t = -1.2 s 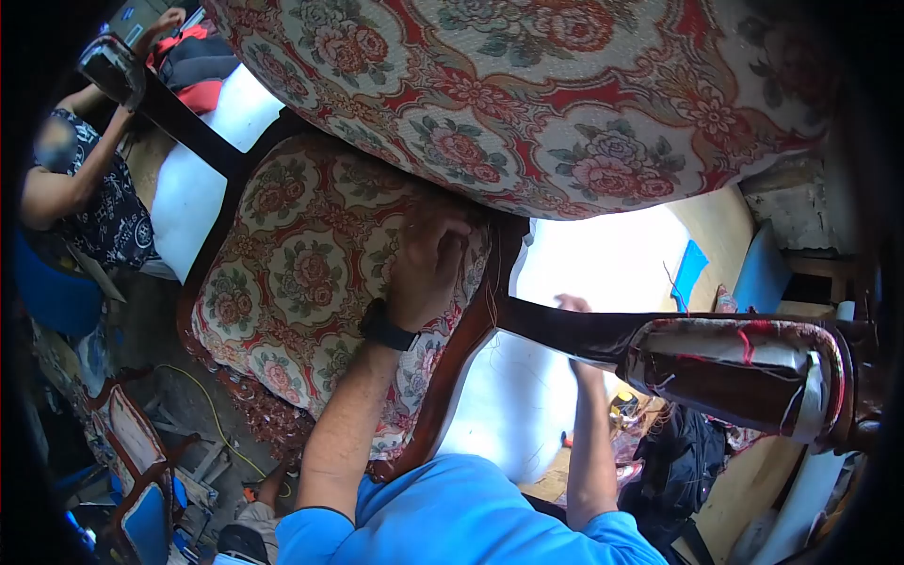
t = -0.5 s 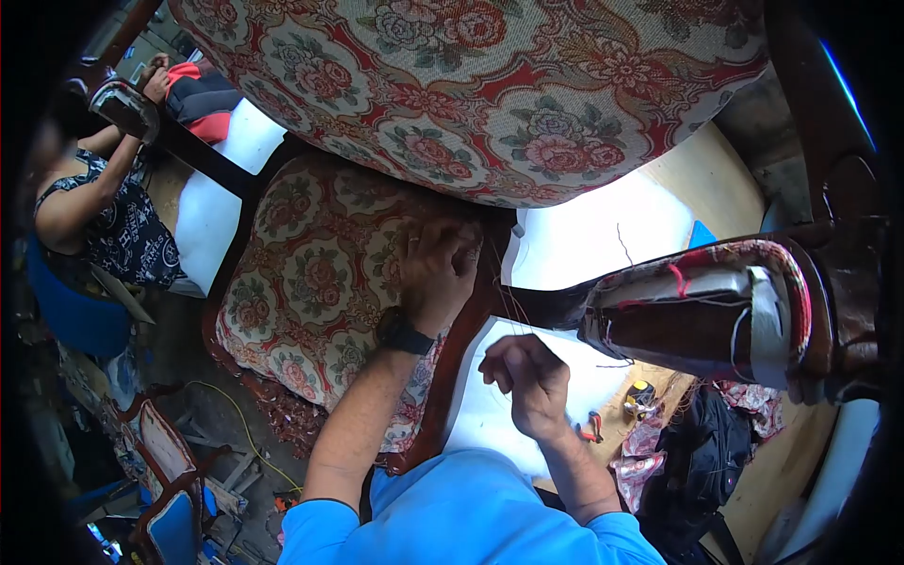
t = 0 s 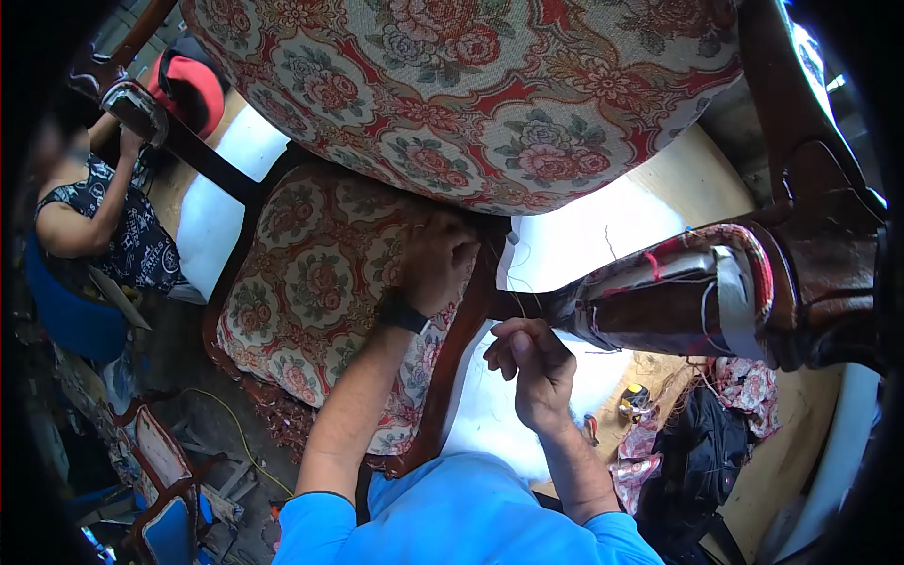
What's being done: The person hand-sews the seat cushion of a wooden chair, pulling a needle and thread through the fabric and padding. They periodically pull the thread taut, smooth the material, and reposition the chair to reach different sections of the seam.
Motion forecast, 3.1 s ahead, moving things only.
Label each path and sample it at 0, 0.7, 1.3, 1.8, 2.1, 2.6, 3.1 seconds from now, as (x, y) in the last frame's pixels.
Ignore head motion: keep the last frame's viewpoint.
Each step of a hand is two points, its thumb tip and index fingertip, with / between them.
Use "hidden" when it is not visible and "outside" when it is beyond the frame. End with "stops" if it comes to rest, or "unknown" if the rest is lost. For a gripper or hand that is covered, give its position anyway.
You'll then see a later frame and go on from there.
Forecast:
needle with thin thread: (518, 308) (459, 387) (519, 424) (474, 475) (468, 452) (507, 439) (476, 469)
left hand: (473, 247)/(471, 241) (442, 398)/(454, 402) (484, 445)/(473, 445) (457, 549)/(455, 557) (468, 528)/(454, 543) (549, 540)/(518, 534) outside
right hand: (517, 333)/(494, 330) (452, 418)/(455, 404) (764, 510)/(767, 500) (499, 414)/(476, 408) (501, 395)/(477, 388) (528, 425)/(502, 433) (485, 421)/(472, 433)

